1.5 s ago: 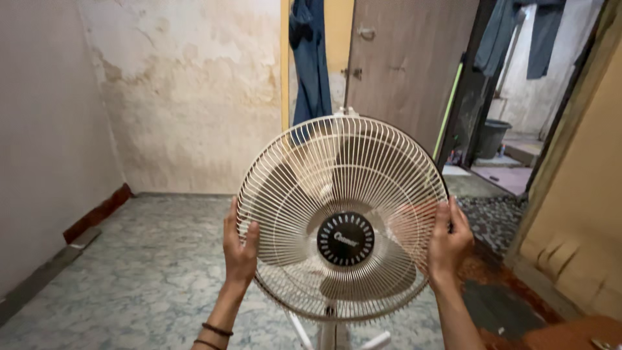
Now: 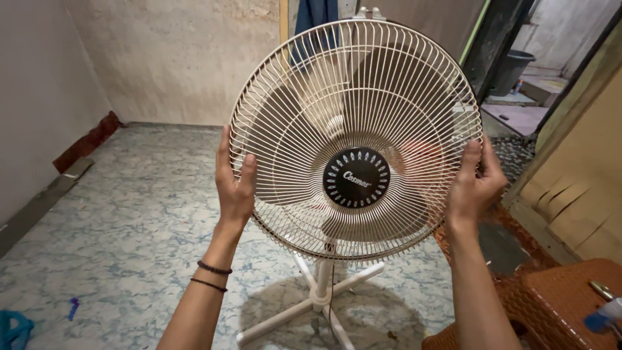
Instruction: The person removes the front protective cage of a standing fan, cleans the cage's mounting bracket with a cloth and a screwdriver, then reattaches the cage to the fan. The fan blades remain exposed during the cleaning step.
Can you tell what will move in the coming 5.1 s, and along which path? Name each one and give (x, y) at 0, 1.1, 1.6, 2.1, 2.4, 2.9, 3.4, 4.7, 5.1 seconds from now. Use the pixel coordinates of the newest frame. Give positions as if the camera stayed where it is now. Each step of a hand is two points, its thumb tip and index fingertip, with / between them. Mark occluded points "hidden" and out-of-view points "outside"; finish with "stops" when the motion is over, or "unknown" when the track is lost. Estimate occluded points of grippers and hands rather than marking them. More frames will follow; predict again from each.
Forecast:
left hand: (253, 155)/(228, 125) (233, 150)/(233, 126) (234, 158)/(247, 137) (227, 153)/(257, 142) (222, 148)/(244, 141) (222, 151)/(238, 136) (225, 149)/(236, 137) (225, 154)/(229, 142) (226, 156)/(231, 143)
right hand: (473, 142)/(483, 132) (471, 138)/(485, 131) (472, 138)/(485, 130) (471, 138)/(481, 131) (470, 138)/(480, 130) (473, 140)/(484, 130) (475, 141)/(484, 132) (485, 139)/(475, 126) (485, 98)/(470, 97)

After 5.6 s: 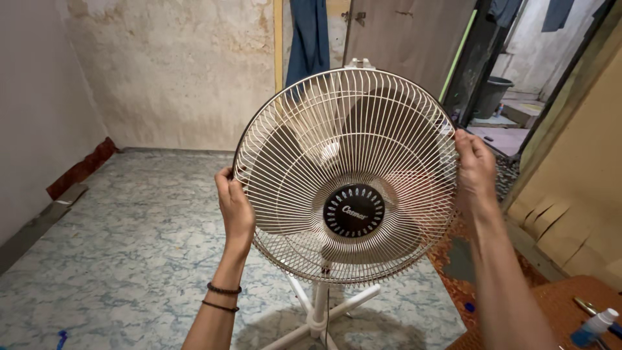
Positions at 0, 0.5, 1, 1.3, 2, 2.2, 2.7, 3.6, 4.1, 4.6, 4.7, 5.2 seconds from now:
left hand: (232, 182)/(237, 170) (232, 165)/(239, 170) (233, 129)/(241, 133) (250, 93)/(268, 105) (332, 74)/(303, 93) (329, 69)/(305, 87) (331, 68)/(304, 87) (364, 70)/(351, 84) (363, 61)/(351, 84) (378, 74)/(353, 69) (374, 80)/(354, 85) (375, 67)/(359, 81)

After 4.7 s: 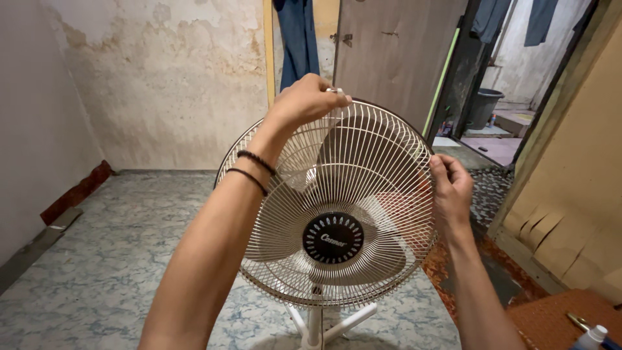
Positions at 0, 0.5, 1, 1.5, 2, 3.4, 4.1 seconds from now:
white wire front fan cage: (331, 225) (331, 224) (331, 225) (330, 224) (336, 227) (341, 227) (342, 250)
black cage retaining ring with white clamp: (326, 202) (326, 203) (325, 203) (324, 202) (324, 213) (335, 210) (343, 232)
left hand: (348, 104)/(331, 108) (348, 92)/(334, 106) (377, 119)/(336, 99) (375, 124)/(335, 95) (378, 113)/(344, 100) (381, 108)/(345, 95) (352, 145)/(319, 140)
right hand: (435, 158)/(429, 156) (433, 156)/(427, 156) (433, 156)/(428, 157) (431, 155)/(427, 156) (418, 143)/(428, 149) (408, 138)/(429, 145) (401, 155)/(418, 170)

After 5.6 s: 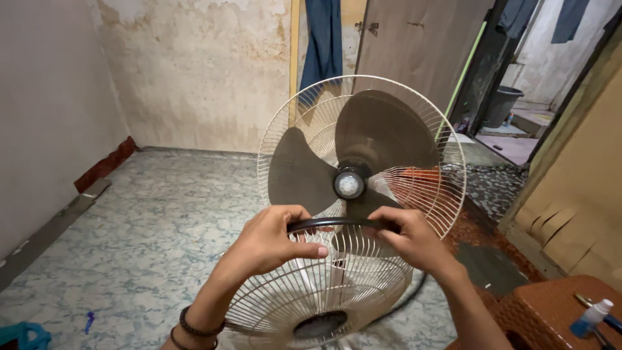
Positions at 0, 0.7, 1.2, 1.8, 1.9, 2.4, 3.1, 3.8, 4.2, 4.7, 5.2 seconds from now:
white wire front fan cage: (321, 297) (309, 328) (317, 343) (316, 334) (314, 333) (315, 333) (293, 333) (250, 320) (222, 316) (212, 310) (238, 323)
black cage retaining ring with white clamp: (326, 277) (316, 318) (322, 338) (318, 331) (317, 330) (320, 336) outside outside outside (321, 320) (304, 283)
left hand: (324, 255)/(309, 238) (296, 292)/(286, 283) (305, 317)/(301, 313) (298, 290)/(303, 304) (298, 288)/(304, 303) (302, 291)/(302, 304) (289, 277)/(288, 291) (208, 275)/(214, 281) (167, 279)/(174, 284) (155, 285)/(166, 291) (185, 332)/(193, 340)
right hand: (374, 233)/(367, 226) (333, 269)/(339, 272) (342, 304)/(347, 306) (342, 292)/(344, 287) (342, 292)/(347, 286) (343, 307)/(341, 287) outside/(313, 345) outside (314, 342)/(322, 339) (347, 266)/(346, 261) (381, 234)/(381, 238)

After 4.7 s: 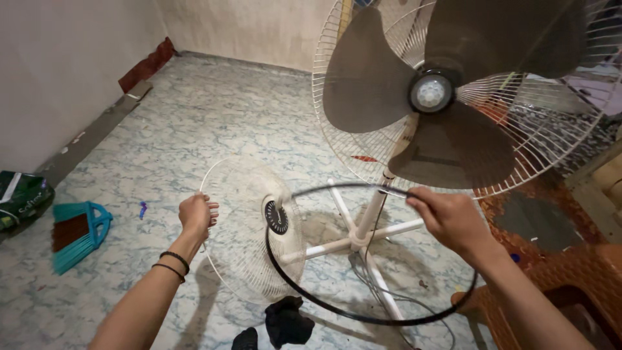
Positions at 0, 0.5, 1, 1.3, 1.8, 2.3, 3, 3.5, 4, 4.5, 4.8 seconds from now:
white wire front fan cage: (257, 226) (278, 239) (288, 249) (289, 258) stops
black cage retaining ring with white clamp: (371, 254) (356, 213) (369, 206) (388, 215) (382, 219) (379, 219) (453, 30) (463, 60) (512, 31) (377, 1) (334, 21)
left hand: (199, 193)/(209, 200) (226, 239)/(233, 247) (256, 274)/(257, 281) (266, 280)/(262, 288) (268, 259)/(249, 265) (397, 171)/(392, 155) (261, 58)/(271, 58) (309, 88)/(312, 87) (302, 49)/(314, 61) (206, 43)/(221, 54) (159, 55)/(173, 70)
right hand: (410, 202)/(409, 196) (464, 169)/(460, 176) (485, 176)/(478, 184) (468, 186)/(468, 180) (436, 182)/(440, 170) (400, 179)/(407, 161) (613, 90)/(603, 82) (616, 98)/outside outside (605, 58)/outside (387, 119)/(418, 49)

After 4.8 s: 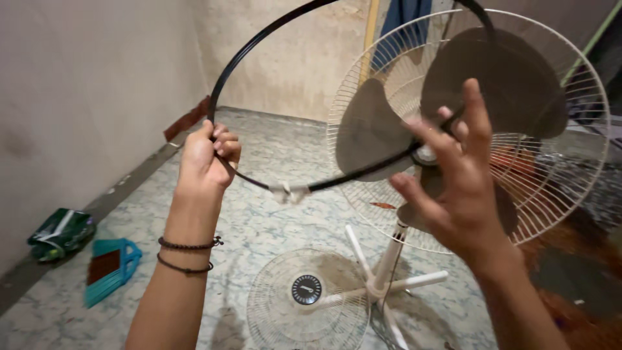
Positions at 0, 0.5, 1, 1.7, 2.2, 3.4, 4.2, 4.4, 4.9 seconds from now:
black cage retaining ring with white clamp: (352, 89) (262, 90) (264, 241) (419, 336) outside outside (393, 283) (391, 277) (391, 270)
black-handled screwdriver: hidden hidden hidden outside outside hidden (465, 293) (463, 297) (475, 287)
left hand: (206, 117)/(216, 129) (102, 121)/(106, 85) (246, 200)/(239, 176) (446, 270)/(433, 257) (566, 333)/(552, 313) (520, 348)/(515, 320) (373, 286)/(369, 262) (373, 286)/(368, 262) (377, 271)/(368, 253)
right hand: (392, 178)/(413, 127) (303, 82)/(324, 79) (343, 182)/(347, 185) (490, 292)/(491, 296) outside outside (519, 302)/(513, 288) (517, 307)/(514, 292) (531, 303)/(525, 290)

